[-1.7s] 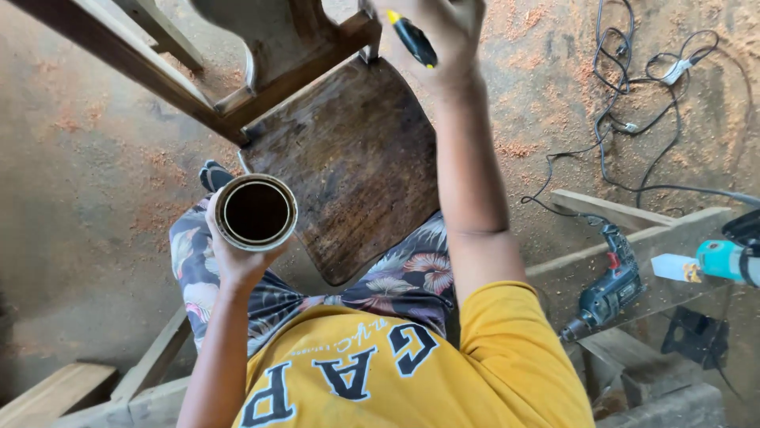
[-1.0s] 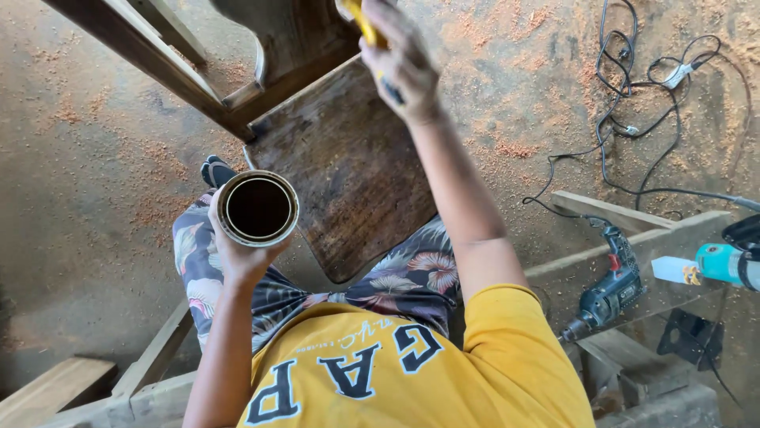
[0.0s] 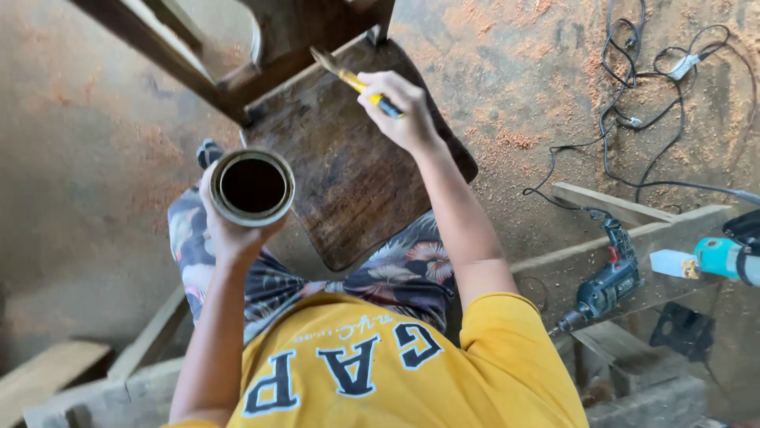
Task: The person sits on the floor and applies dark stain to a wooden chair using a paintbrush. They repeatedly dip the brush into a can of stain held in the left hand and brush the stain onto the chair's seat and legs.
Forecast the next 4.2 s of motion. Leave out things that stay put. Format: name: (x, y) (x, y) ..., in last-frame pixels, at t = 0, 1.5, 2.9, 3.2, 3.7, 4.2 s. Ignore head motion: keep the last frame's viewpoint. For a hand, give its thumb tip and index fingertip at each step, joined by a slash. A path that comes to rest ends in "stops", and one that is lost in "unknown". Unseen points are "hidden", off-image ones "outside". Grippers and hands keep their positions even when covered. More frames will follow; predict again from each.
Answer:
green can of wood stain: (252, 188) (291, 167) (270, 184) (267, 185) (273, 185) (257, 191)
yellow-handled paintbrush: (354, 81) (370, 144) hidden (336, 61) outside (246, 30)
left hand: (283, 210)/(219, 167) (308, 191)/(256, 145) (292, 213)/(235, 166) (289, 213)/(230, 165) (294, 214)/(238, 168) (279, 217)/(219, 175)
right hand: (363, 102)/(365, 98) (370, 132)/(384, 133) unknown

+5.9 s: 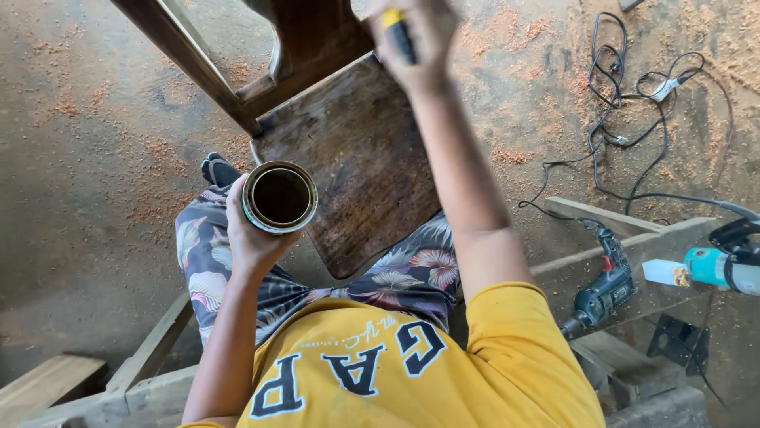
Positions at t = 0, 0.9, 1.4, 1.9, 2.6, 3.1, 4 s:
green can of wood stain: (279, 197) (271, 200) (272, 203) (256, 207) (256, 211) (250, 205) (264, 202)
yellow-handled paintbrush: hidden (376, 41) (344, 73) (310, 98) (307, 108) (313, 78) (335, 67)
left hand: (300, 223)/(245, 177) (290, 231)/(237, 184) (292, 229)/(234, 185) (282, 230)/(222, 188) (282, 232)/(220, 189) (275, 231)/(215, 188) (285, 227)/(229, 182)

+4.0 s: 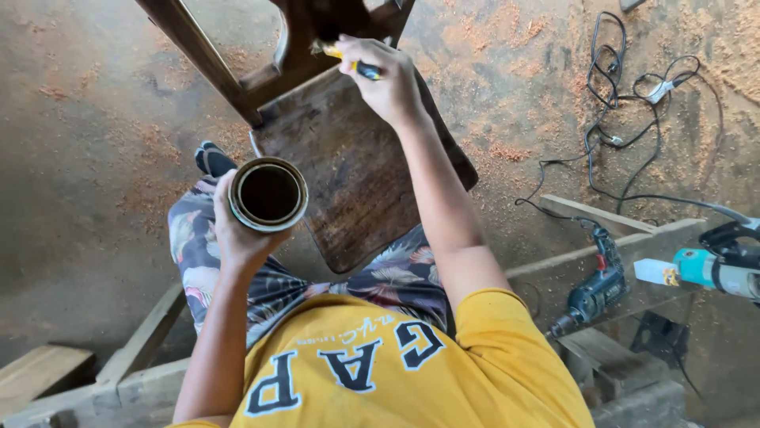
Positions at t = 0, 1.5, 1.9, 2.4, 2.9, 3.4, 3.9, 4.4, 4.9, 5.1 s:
green can of wood stain: (267, 195) (259, 200) (256, 203) (240, 215) (210, 236) (193, 225) (183, 232) stops
yellow-handled paintbrush: (344, 57) (335, 85) (404, 50) (278, 51) (291, 81) (261, 116) (274, 60) (261, 81) (230, 58) (201, 54)
left hand: (289, 221)/(233, 173) (285, 226)/(225, 179) (283, 228)/(222, 181) (271, 242)/(203, 195) (249, 257)/(177, 216) (228, 248)/(162, 202) (215, 255)/(145, 212) (210, 260)/(139, 213) (216, 255)/(151, 212) (213, 260)/(143, 213)
right hand: (344, 63)/(347, 69) (339, 93)/(345, 96) (395, 58)/(399, 61) (267, 55)/(269, 57) (283, 97)/(284, 94) (262, 132)/(262, 129) (270, 66)/(270, 77) (263, 84)/(269, 94) (224, 50)/(224, 61) (209, 22)/(199, 25)

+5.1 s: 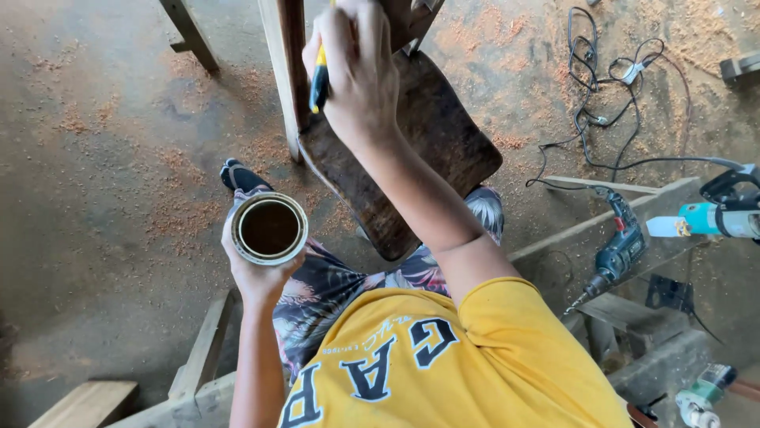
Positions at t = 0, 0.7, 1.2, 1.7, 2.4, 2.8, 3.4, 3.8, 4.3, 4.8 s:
green can of wood stain: (270, 228) (263, 231) (267, 237) (268, 234) (267, 237) (273, 237) (276, 241) (262, 245) (262, 246) (287, 241)
yellow-handled paintbrush: (324, 50) (374, 54) (346, 81) (360, 58) (369, 61) (363, 90) (366, 72) (362, 64) (373, 52) (345, 88)
left hand: (301, 248)/(235, 211) (295, 251)/(231, 218) (300, 252)/(233, 218) (298, 253)/(231, 218) (298, 252)/(228, 222) (303, 252)/(238, 225) (303, 255)/(240, 222) (290, 258)/(228, 228) (294, 262)/(229, 230) (317, 260)/(253, 224)
right hand: (331, 23)/(330, 24) (365, 37)/(368, 43) (345, 91)/(345, 86) (349, 78)/(352, 71) (364, 78)/(364, 77) (366, 90)/(367, 93) (354, 70)/(352, 71) (349, 64)/(345, 60) (360, 65)/(357, 56) (341, 78)/(335, 80)

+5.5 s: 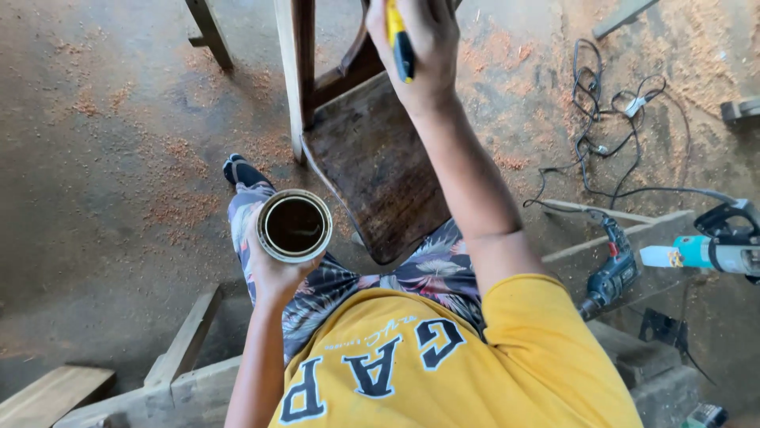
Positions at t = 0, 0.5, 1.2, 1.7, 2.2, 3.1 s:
green can of wood stain: (294, 226) (274, 219) (332, 187) (349, 194) (338, 194) (334, 188)
yellow-handled paintbrush: (381, 68) (418, 43) (389, 195) (391, 186) (417, 177) (400, 173)
left hand: (318, 247)/(260, 206) (304, 244)/(243, 203) (355, 213)/(300, 169) (370, 212)/(321, 172) (361, 212)/(307, 174) (355, 202)/(303, 169)

